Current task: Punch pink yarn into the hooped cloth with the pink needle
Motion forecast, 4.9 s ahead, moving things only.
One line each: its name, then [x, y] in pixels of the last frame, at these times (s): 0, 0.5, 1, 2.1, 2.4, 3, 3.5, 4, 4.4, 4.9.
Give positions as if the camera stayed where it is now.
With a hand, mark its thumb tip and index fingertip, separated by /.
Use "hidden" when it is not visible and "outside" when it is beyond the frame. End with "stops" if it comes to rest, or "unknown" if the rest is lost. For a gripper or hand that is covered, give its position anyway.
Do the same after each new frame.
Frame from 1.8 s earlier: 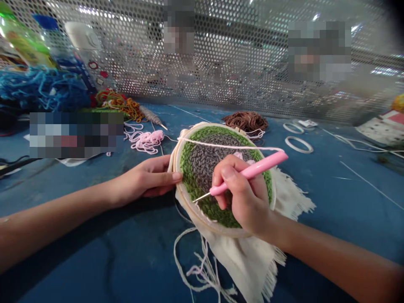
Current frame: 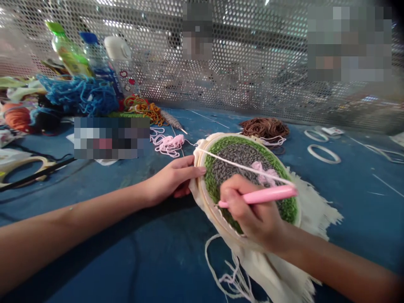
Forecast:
pink punch needle: [256, 198] [276, 198] [275, 198] [241, 185] [243, 175] [236, 188] [235, 184] [216, 189] [239, 174] [219, 167]
embroidery hoop with stitched cloth: [247, 189] [248, 189] [243, 186] [234, 188] [233, 187] [233, 189] [235, 193] [236, 193] [234, 193] [238, 192]
left hand: [208, 170]/[203, 174] [207, 170]/[204, 173] [206, 169]/[203, 172] [194, 151]/[186, 162] [195, 151]/[188, 158] [194, 153]/[190, 156] [195, 157]/[190, 160] [195, 158]/[189, 161] [195, 158]/[191, 163] [195, 160]/[194, 162]
right hand: [221, 195]/[222, 206] [239, 192]/[235, 202] [241, 194]/[235, 205] [213, 178]/[213, 193] [222, 169]/[219, 185] [206, 182]/[205, 191] [209, 176]/[210, 193] [187, 182]/[191, 192] [216, 166]/[213, 182] [190, 171]/[197, 184]

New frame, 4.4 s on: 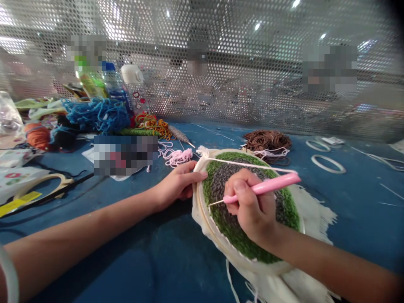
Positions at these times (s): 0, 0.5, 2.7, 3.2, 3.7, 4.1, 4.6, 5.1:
pink punch needle: [256, 190] [238, 185] [265, 217] [209, 189] [263, 207] [244, 224] [231, 193] [217, 181]
left hand: [209, 174]/[204, 177] [209, 176]/[206, 177] [210, 172]/[198, 187] [211, 183]/[198, 191] [212, 175]/[196, 191] [205, 176]/[197, 168] [187, 163]/[179, 171] [184, 99]/[188, 113]
right hand: [233, 182]/[231, 198] [209, 187]/[215, 200] [220, 201]/[221, 212] [199, 199]/[212, 215] [227, 203]/[228, 215] [211, 216]/[217, 228] [212, 189]/[218, 207] [207, 178]/[211, 196]

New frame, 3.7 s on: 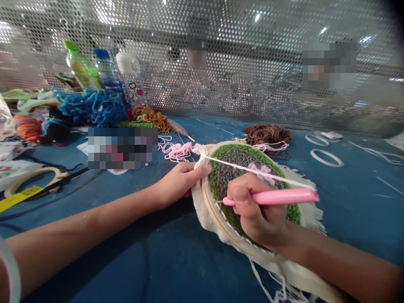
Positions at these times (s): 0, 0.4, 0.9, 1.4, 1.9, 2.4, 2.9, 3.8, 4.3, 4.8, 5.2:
pink punch needle: [266, 198] [247, 215] [234, 182] [222, 172] [224, 171] [227, 176] [207, 175] [196, 233] stops
pink yarn: [178, 151] [178, 151] [184, 147] [182, 146] [181, 148] [183, 141] [177, 148] [177, 148] [180, 150] stops
left hand: [214, 167]/[197, 183] [206, 168]/[197, 161] [188, 155]/[179, 163] [184, 86]/[188, 102] [179, 93]/[184, 98] [195, 153]/[197, 152] [175, 124]/[171, 126] [131, 83]/[122, 87] [86, 76]/[88, 82] [177, 142]/[179, 146] [192, 141]/[189, 145]
right hand: [231, 194]/[231, 205] [214, 207]/[221, 219] [214, 181]/[221, 199] [208, 170]/[213, 188] [209, 169]/[215, 186] [217, 174]/[220, 193] [213, 182]/[212, 191] [235, 157]/[229, 156] [237, 164]/[235, 168] [211, 160]/[211, 163] [202, 163]/[202, 164]

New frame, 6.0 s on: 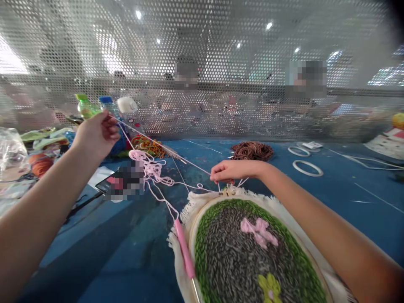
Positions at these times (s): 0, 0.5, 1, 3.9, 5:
pink punch needle: [186, 254] [186, 254] [186, 254] [186, 254] [186, 231]
pink yarn: [150, 168] [150, 169] [150, 171] [158, 174] [149, 164]
left hand: [110, 114]/[109, 117] [148, 137]/[155, 136] [188, 179]/[188, 177] [168, 162]/[166, 164] [194, 203]/[189, 207]
right hand: [211, 178]/[218, 182] [244, 127]/[245, 135] [234, 149]/[229, 146] [234, 138]/[226, 130] [190, 244]/[200, 261]

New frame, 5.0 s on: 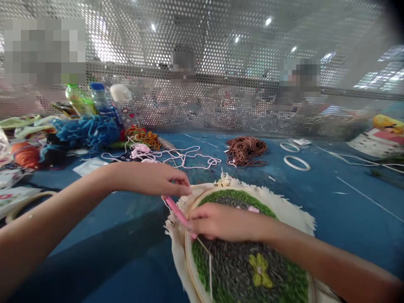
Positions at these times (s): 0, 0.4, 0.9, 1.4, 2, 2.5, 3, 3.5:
pink punch needle: [183, 219] [188, 223] [188, 242] [199, 229] [223, 199] [218, 173] [219, 175] [216, 175]
embroidery hoop with stitched cloth: [246, 248] [246, 248] [246, 248] [249, 249] [255, 233] [225, 185] stops
pink yarn: [144, 152] [144, 152] [149, 157] [153, 161] [153, 161] [153, 161] [162, 165] [155, 159]
left hand: [191, 191]/[186, 196] [180, 201]/[168, 209] unknown
right hand: [187, 230]/[196, 245] [199, 259]/[194, 248] [206, 282]/[197, 277] [205, 267]/[198, 260] [212, 214]/[213, 216] [204, 179]/[203, 186] [206, 179]/[206, 186] [202, 181]/[207, 191]

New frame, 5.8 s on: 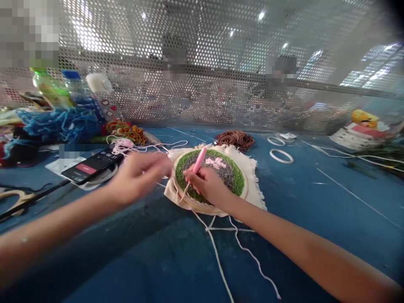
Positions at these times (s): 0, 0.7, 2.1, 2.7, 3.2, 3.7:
pink punch needle: [196, 168] [198, 168] [200, 162] [209, 161] [206, 164] [196, 166]
embroidery hoop with stitched cloth: [210, 178] [210, 178] [210, 178] [218, 180] [216, 178] [214, 181]
left hand: [166, 161]/[164, 170] [178, 204]/[175, 199] [180, 179]/[179, 192] [191, 175]/[187, 186] [187, 175]/[181, 187] [185, 176]/[179, 189]
right hand: [186, 172]/[192, 184] [188, 172]/[191, 183] [190, 168]/[194, 179] [198, 162]/[200, 174] [190, 171]/[192, 183] [182, 181]/[188, 191]

